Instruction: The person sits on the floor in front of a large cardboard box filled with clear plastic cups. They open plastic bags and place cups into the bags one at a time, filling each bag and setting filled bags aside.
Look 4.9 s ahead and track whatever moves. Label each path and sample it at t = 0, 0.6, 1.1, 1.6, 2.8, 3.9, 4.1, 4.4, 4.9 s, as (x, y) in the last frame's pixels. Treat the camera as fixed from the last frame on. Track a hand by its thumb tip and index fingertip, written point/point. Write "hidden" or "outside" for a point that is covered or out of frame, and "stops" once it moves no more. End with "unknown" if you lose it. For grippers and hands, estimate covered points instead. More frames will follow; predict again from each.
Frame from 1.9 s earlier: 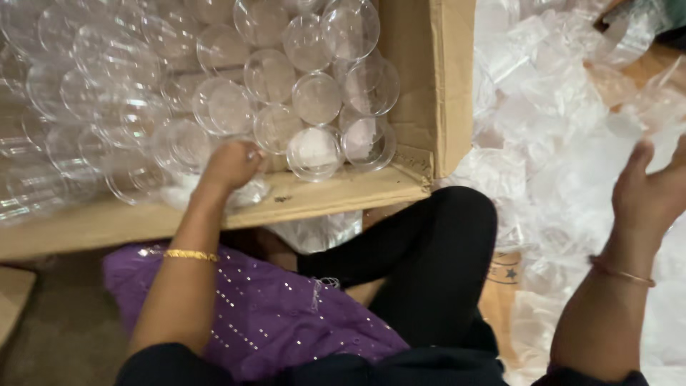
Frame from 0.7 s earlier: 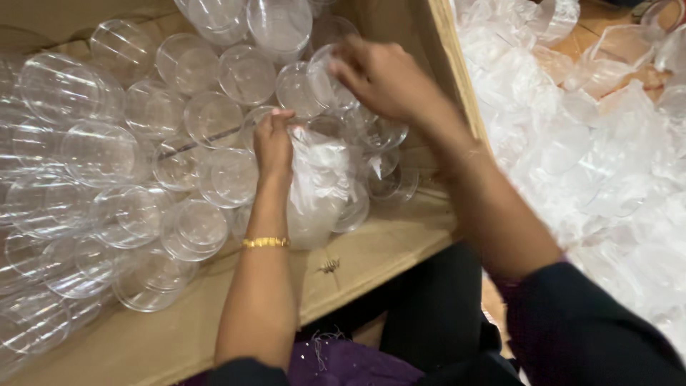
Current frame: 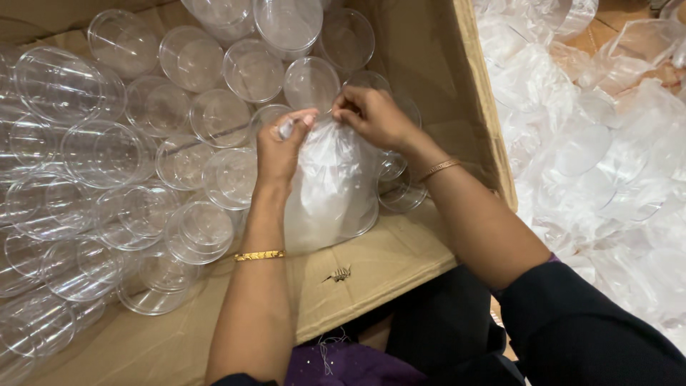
bundle of plastic bags: (325, 191) (316, 192) (298, 215) (306, 218) (321, 244) (326, 208) (323, 215) (323, 201) (269, 249)
clear plastic bag: (334, 166) (341, 171) (314, 151) (348, 180) (338, 207) hidden hidden hidden hidden
clear plastic bag: hidden hidden hidden hidden hidden (338, 185) (331, 199) (336, 199) (320, 226)
left hand: (309, 118)/(313, 112) (271, 125)/(280, 123) (283, 144)/(281, 137) (299, 149)/(302, 145) (303, 120)/(307, 124) (320, 141)/(318, 135) (313, 135)/(315, 144) (272, 132)/(281, 133) (290, 189)/(291, 186)
right hand: (338, 113)/(339, 111) (395, 62)/(382, 91) (342, 111)/(337, 102) (359, 121)/(353, 119) (334, 122)/(317, 147) (347, 142)/(346, 138) (342, 125)/(340, 130) (383, 101)/(387, 122) (340, 162)/(340, 157)

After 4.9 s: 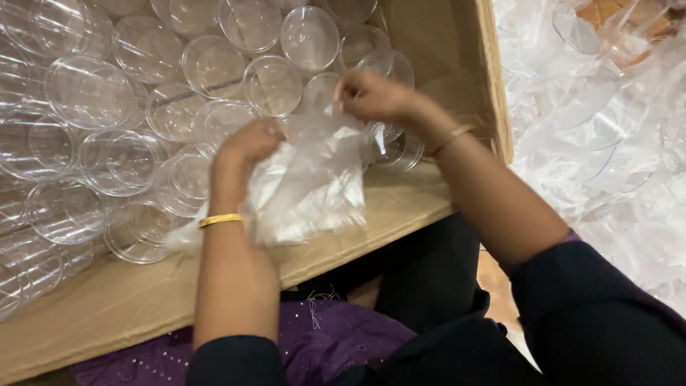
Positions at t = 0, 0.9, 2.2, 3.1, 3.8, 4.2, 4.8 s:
bundle of plastic bags: (263, 198) (323, 202) (369, 159) (345, 151) (337, 163) (375, 136) (429, 160)
clear plastic bag: (316, 177) (350, 132) hidden hidden hidden hidden hidden
clear plastic bag: hidden hidden hidden (353, 140) (352, 96) (405, 81) (475, 74)
clear plastic cup: hidden hidden (395, 80) hidden hidden (412, 33) (509, 94)
left hand: (288, 138)/(289, 137) (338, 151)/(345, 145) (349, 76)/(358, 100) (301, 71)/(318, 80) (339, 59)/(327, 64) (368, 14)/outside (450, 76)/(451, 62)
right hand: (340, 109)/(340, 105) (395, 128)/(394, 129) (629, 50)/(618, 42) (374, 69)/(371, 96) (388, 36)/(383, 23) outside (578, 61)/(567, 75)

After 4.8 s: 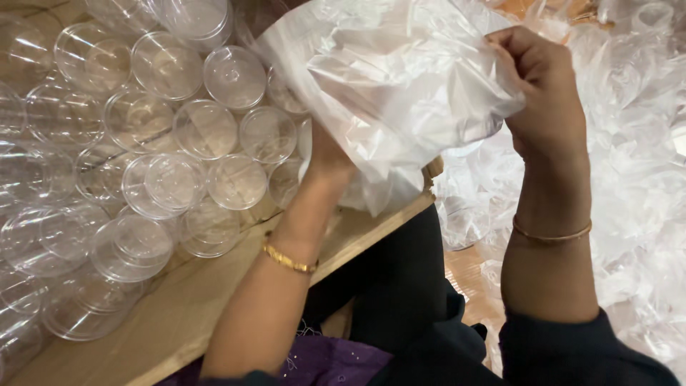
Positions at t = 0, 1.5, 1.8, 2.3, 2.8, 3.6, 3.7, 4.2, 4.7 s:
bundle of plastic bags: (370, 177) (344, 162) (332, 157) (332, 170) (326, 177) (236, 234) (232, 227) (354, 178) (299, 187)
clear plastic bag: hidden hidden (347, 141) (343, 151) (337, 167) (308, 178) (324, 171) (420, 152) (397, 206)
clear plastic cup: hidden hidden hidden hidden hidden hidden hidden (413, 113) (397, 217)
left hand: (371, 92)/(371, 78) (309, 55)/(349, 86) (353, 95)/(348, 96) (331, 83)/(327, 117) (321, 81)/(323, 120) (297, 173)/(295, 167) (303, 171)/(301, 159) (349, 47)/(356, 39) (390, 74)/(397, 65)
right hand: (490, 59)/(484, 73) (369, 129)/(370, 109) (379, 108)/(378, 104) (369, 100)/(367, 92) (360, 86)/(364, 91) (324, 123)/(320, 118) (320, 113)/(317, 109) (468, 17)/(466, 15) (417, 112)/(403, 138)

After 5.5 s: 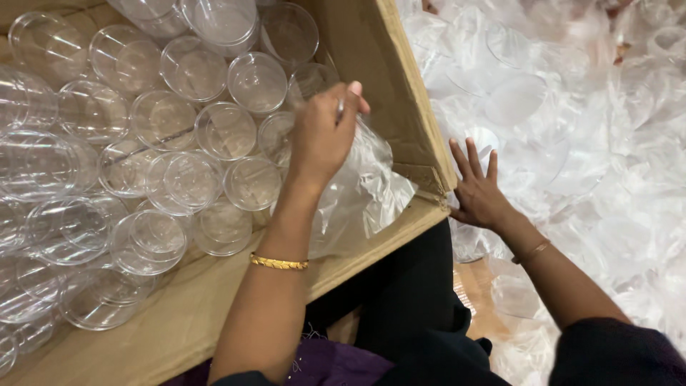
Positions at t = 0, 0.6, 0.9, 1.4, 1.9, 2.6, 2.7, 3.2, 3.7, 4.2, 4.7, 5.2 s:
bundle of plastic bags: (354, 193) (332, 185) (330, 185) (319, 175) (291, 171) (213, 224) (216, 230) (215, 227) (236, 230) (217, 248) (230, 245) (214, 254)
clear plastic bag: hidden hidden hidden (327, 152) (359, 182) (212, 144) (222, 133) (242, 150) (238, 170) (236, 217) (314, 233) (303, 257)
left hand: (356, 83)/(359, 110) (325, 92)/(328, 115) (311, 82)/(318, 106) (303, 89)/(311, 90) (219, 60)/(251, 70) (182, 175)/(171, 159) (166, 163)/(161, 145) (165, 149)/(167, 147) (168, 162)/(170, 173) (168, 172)/(176, 169) (203, 183)/(209, 180) (189, 191)/(198, 186)
right hand: (438, 210)/(435, 163) (483, 148)/(474, 104) (519, 32)/(518, 16) (327, 100)/(328, 97) (359, 51)/(346, 78) (232, 133)/(233, 131) (232, 150)/(234, 150) (215, 148)/(210, 136) (211, 147)/(206, 143) (249, 158)/(235, 150) (240, 202)/(237, 212) (242, 184)/(250, 191)

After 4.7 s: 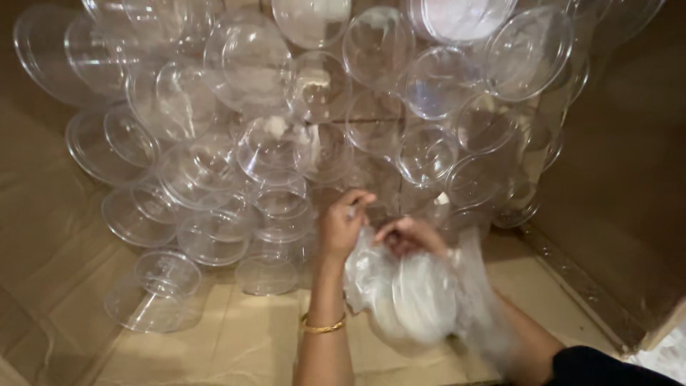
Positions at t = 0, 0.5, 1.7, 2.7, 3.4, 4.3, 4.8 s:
bundle of plastic bags: (370, 273) (373, 283) outside outside outside (302, 355) (357, 268)
large cardboard box: (327, 177) (327, 177) (327, 190) (300, 189) (321, 203) (358, 251) (358, 251)
clear plastic bag: (466, 295) (464, 323) outside (467, 365) (466, 380) outside (395, 222)
left hand: (367, 199)/(369, 198) (375, 207)/(378, 203) (53, 291)/(33, 302) (37, 381)/outside (27, 364)/outside (387, 312)/(373, 312) (359, 179)/(357, 171)
right hand: (390, 230)/(377, 237) (418, 216)/(415, 225) outside/(393, 358) (426, 280)/(424, 271) (420, 292)/(419, 289) (508, 301)/(497, 329) (451, 164)/(449, 159)

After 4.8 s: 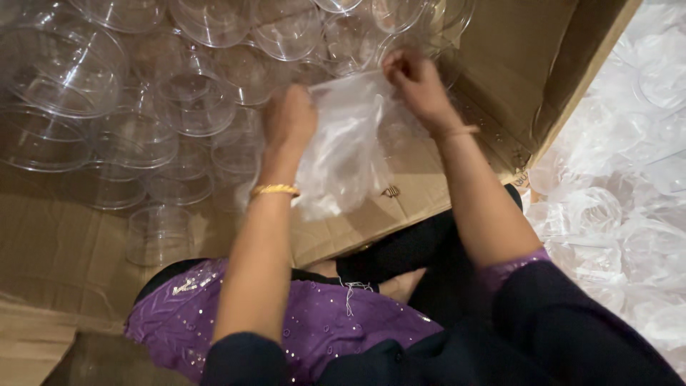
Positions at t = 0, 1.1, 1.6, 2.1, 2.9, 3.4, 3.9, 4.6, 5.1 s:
bundle of plastic bags: (322, 177) (312, 249) (351, 217) (361, 220) (360, 238) (356, 242) (286, 212) (297, 235) (328, 252)
clear plastic bag: (348, 134) (368, 188) (517, 171) hidden hidden hidden hidden hidden hidden
clear plastic bag: hidden hidden hidden hidden (371, 228) (357, 269) (357, 220) (383, 230) (390, 212)
left hand: (314, 99)/(312, 93) (341, 194)/(345, 201) (357, 166)/(358, 143) (370, 161)/(380, 140) (371, 185)/(374, 174) (336, 174)/(347, 179) (281, 149)/(275, 156) (343, 191)/(345, 188) (354, 207)/(359, 202)
right hand: (388, 75)/(386, 71) (396, 184)/(391, 183) (593, 177)/(571, 174) (413, 182)/(415, 157) (405, 174)/(401, 167) (395, 174)/(391, 186) (388, 133)/(378, 128) (413, 187)/(410, 171) (409, 183)/(408, 179)

